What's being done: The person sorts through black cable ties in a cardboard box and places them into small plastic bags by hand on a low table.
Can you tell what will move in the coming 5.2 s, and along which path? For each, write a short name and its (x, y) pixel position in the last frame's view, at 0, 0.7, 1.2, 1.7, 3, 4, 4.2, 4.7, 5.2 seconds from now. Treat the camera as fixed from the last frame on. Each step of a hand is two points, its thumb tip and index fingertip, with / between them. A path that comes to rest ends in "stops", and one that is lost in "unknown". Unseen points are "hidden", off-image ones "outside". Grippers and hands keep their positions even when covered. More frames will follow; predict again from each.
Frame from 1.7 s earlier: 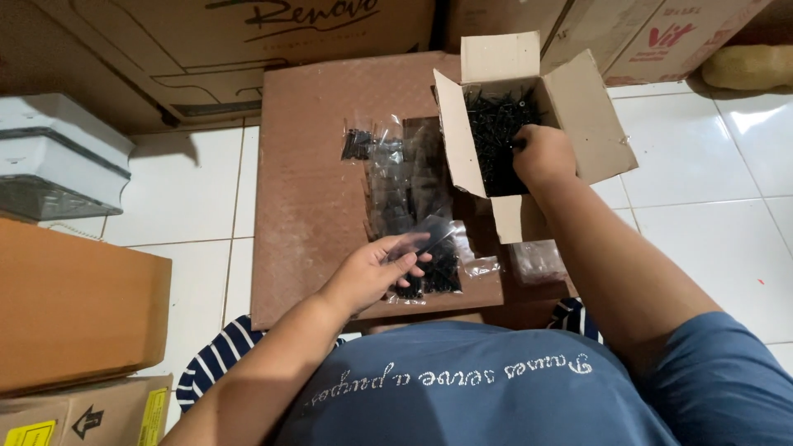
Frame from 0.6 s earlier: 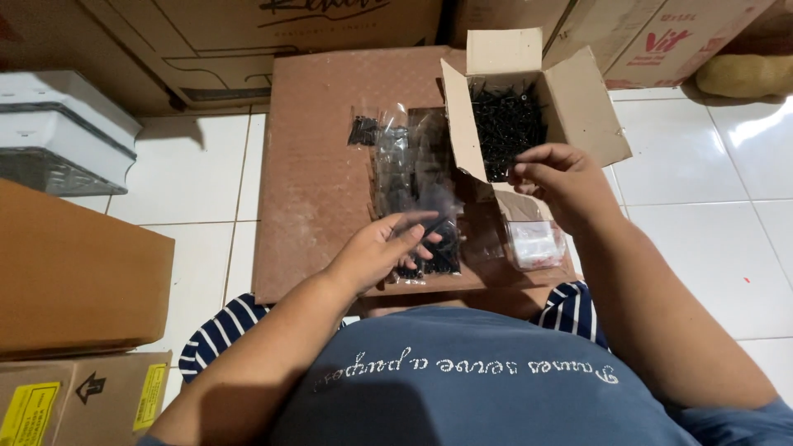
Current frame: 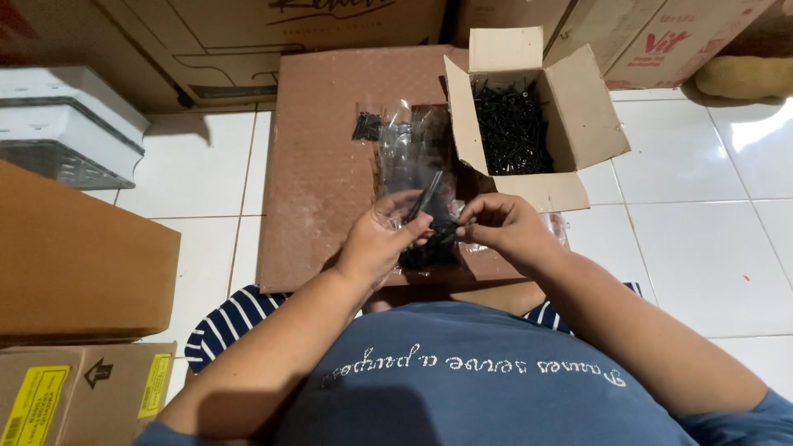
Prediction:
small clear plastic bag: (424, 203) (424, 202) (435, 207) (438, 214) (441, 221) (443, 220) (443, 218) (445, 213) (450, 211)
small bunch of black ties: (456, 223) (495, 198) (447, 226) (452, 224) (476, 201) (510, 196) (508, 176) (480, 190) (462, 199)
left hand: (426, 220)/(418, 188) (424, 224)/(414, 193) (435, 233)/(430, 203) (405, 201)/(434, 205) (434, 217)/(445, 212) (431, 212)/(442, 209) (431, 211)/(442, 209) (435, 207)/(449, 206) (437, 203)/(449, 202)
right hand: (454, 234)/(454, 222) (487, 205)/(482, 206) (441, 249)/(439, 224) (467, 249)/(451, 224) (491, 197)/(504, 181) (518, 203)/(506, 193) (503, 190)/(512, 177) (495, 181)/(504, 176) (479, 190)/(489, 184)

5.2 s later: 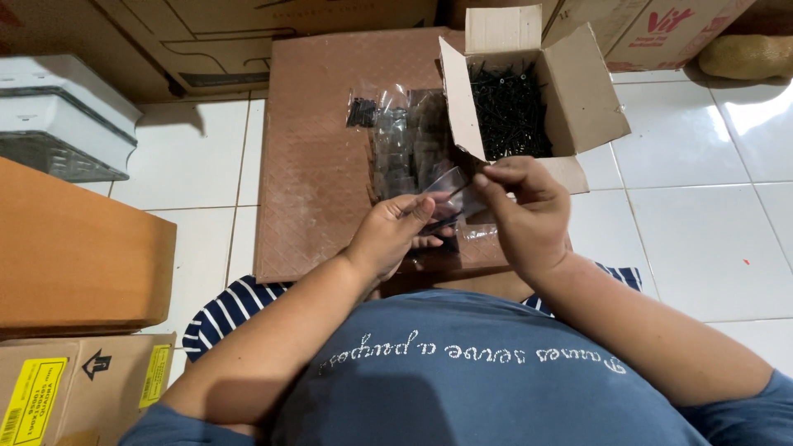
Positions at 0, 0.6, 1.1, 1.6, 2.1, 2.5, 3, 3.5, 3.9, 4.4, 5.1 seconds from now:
small clear plastic bag: (447, 202) (441, 206) (447, 214) (442, 216) (446, 214) (443, 218) (441, 201) (422, 200) stops
small bunch of black ties: (460, 190) (455, 211) hidden hidden hidden hidden hidden hidden hidden hidden hidden
left hand: (434, 194)/(447, 192) (433, 190)/(445, 192) (439, 209)/(447, 191) (422, 213)/(431, 191) (428, 223)/(438, 197) (428, 216)/(444, 196) (406, 193)/(424, 193) (385, 191)/(402, 188) (387, 190)/(401, 186) (394, 200)/(395, 183) (398, 203)/(396, 183)
right hand: (478, 179)/(487, 173) (466, 207)/(463, 209) (468, 228)/(462, 217) (475, 214)/(460, 204) (471, 217)/(469, 206) (465, 221)/(457, 203) (488, 176)/(490, 166) (500, 171)/(514, 148) (508, 161)/(513, 156) (512, 168)/(512, 159) (528, 146)/(526, 137)

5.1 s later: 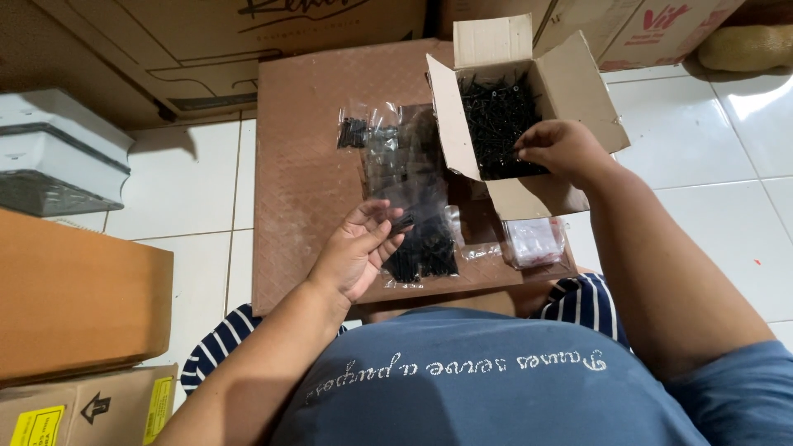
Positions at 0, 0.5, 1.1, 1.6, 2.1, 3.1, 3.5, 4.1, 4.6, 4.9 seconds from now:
small clear plastic bag: (411, 213) (419, 216) (431, 214) (430, 216) (428, 219) (429, 235) (432, 228) (414, 217) stops
small bunch of black ties: (517, 152) (487, 167) (444, 201) (440, 210) (460, 194) (446, 240) hidden hidden hidden hidden
left hand: (387, 223)/(384, 202) (395, 225)/(392, 205) (415, 226)/(413, 203) (417, 223)/(414, 206) (413, 224)/(409, 205) (427, 235)/(431, 216) (412, 226)/(422, 218) (382, 219)/(389, 211) stops
right hand: (519, 155)/(517, 145) (484, 175)/(492, 156) (438, 207)/(456, 191) (443, 210)/(451, 199) (473, 194)/(482, 189) (447, 248)/(447, 240) (461, 215)/(457, 208) (515, 133)/(520, 116) (517, 135)/(514, 128) (520, 135)/(519, 129)

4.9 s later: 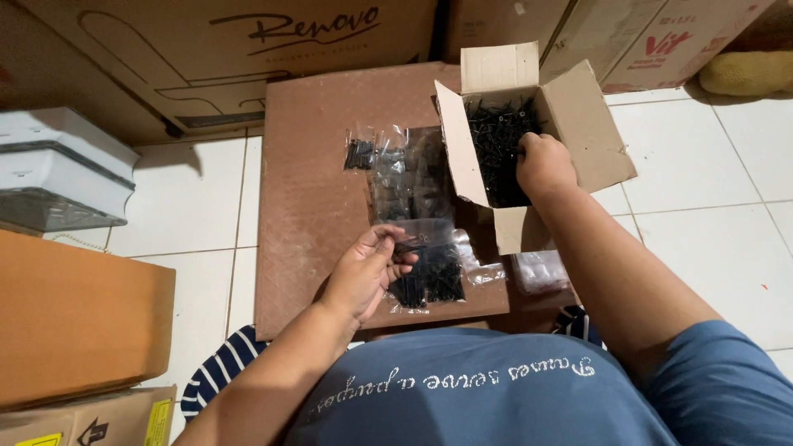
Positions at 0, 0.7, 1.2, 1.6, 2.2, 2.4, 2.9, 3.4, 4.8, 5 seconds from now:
small bunch of black ties: hidden (517, 155) (524, 147) (539, 172) (501, 195) (479, 209) (447, 229) (443, 236) hidden hidden
left hand: (388, 237)/(395, 232) (383, 240)/(391, 234) (379, 245)/(388, 238) (385, 244)/(393, 238) (387, 241)/(395, 230) (389, 241)/(399, 229) (405, 242)/(416, 231) (408, 241)/(417, 228) (404, 240)/(411, 223) (395, 236)/(400, 223)
right hand: (523, 156)/(522, 149) (512, 158)/(513, 148) (527, 146)/(524, 138) (542, 172)/(536, 160) (511, 197)/(511, 178) (492, 210)/(495, 191) (462, 225)/(462, 209) (449, 237)/(450, 220) (468, 231)/(462, 214) (504, 175)/(504, 158)

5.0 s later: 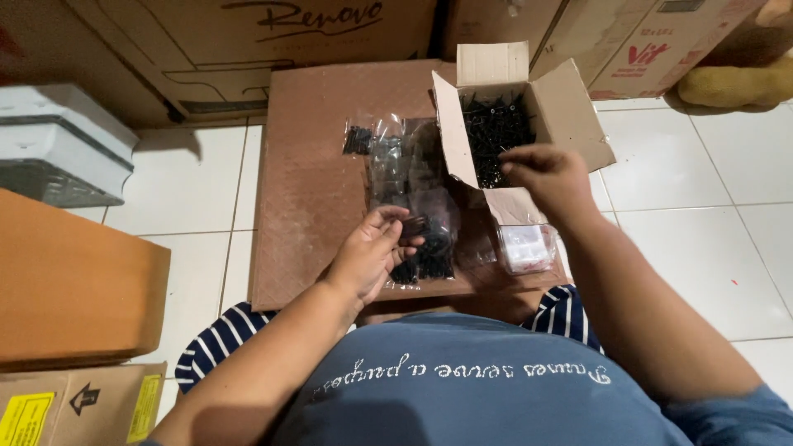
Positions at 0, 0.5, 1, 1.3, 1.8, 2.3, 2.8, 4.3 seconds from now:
small clear plastic bag: (421, 219) (415, 227) (415, 225) (415, 222) (421, 217) (434, 208) (435, 209) (430, 224)
small bunch of black ties: hidden hidden (514, 153) (519, 153) (509, 167) (460, 182) (455, 191) (439, 209)
left hand: (399, 224)/(403, 212) (390, 231)/(393, 222) (390, 228)/(393, 218) (390, 227)/(392, 217) (396, 221)/(400, 208) (414, 217)/(419, 205) (423, 215)/(423, 204) (440, 230)/(433, 215)
right hand: (504, 168)/(504, 153) (498, 168)/(512, 148) (511, 156)/(508, 149) (520, 153)/(521, 142) (510, 171)/(516, 157) (461, 195)/(473, 182) (460, 196)/(471, 188) (446, 215)/(450, 204)

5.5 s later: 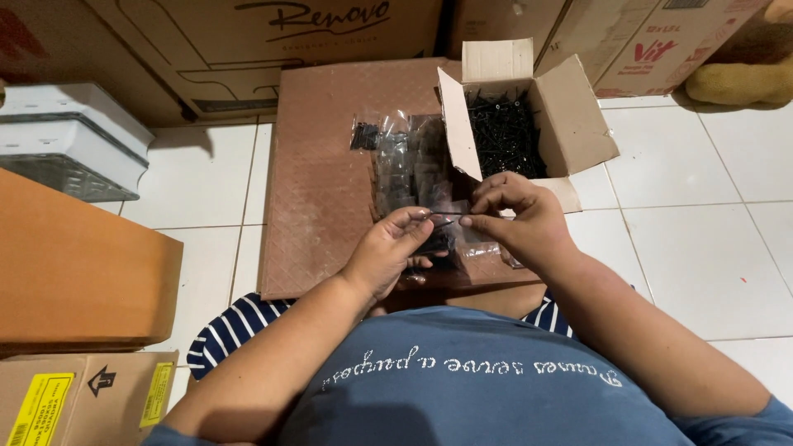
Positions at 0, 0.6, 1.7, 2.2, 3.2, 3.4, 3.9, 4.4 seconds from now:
small clear plastic bag: (442, 229) (442, 234) (424, 209) (417, 209) (419, 210) (420, 211) (426, 219) (437, 227)
small bunch of black ties: hidden hidden hidden hidden (519, 151) (524, 178) (501, 197) (455, 220)
left hand: (430, 221)/(432, 217) (438, 228)/(442, 221) (395, 204)/(405, 201) (387, 205)/(396, 202) (389, 205)/(398, 202) (392, 209)/(401, 206) (394, 212)/(406, 207) (415, 216)/(428, 209)
right hand: (465, 216)/(477, 208) (455, 238)/(453, 226) (513, 146)/(512, 133) (517, 159)/(512, 150) (519, 149)/(523, 144) (516, 170)/(514, 160) (505, 195)/(506, 189) (456, 222)/(459, 208)

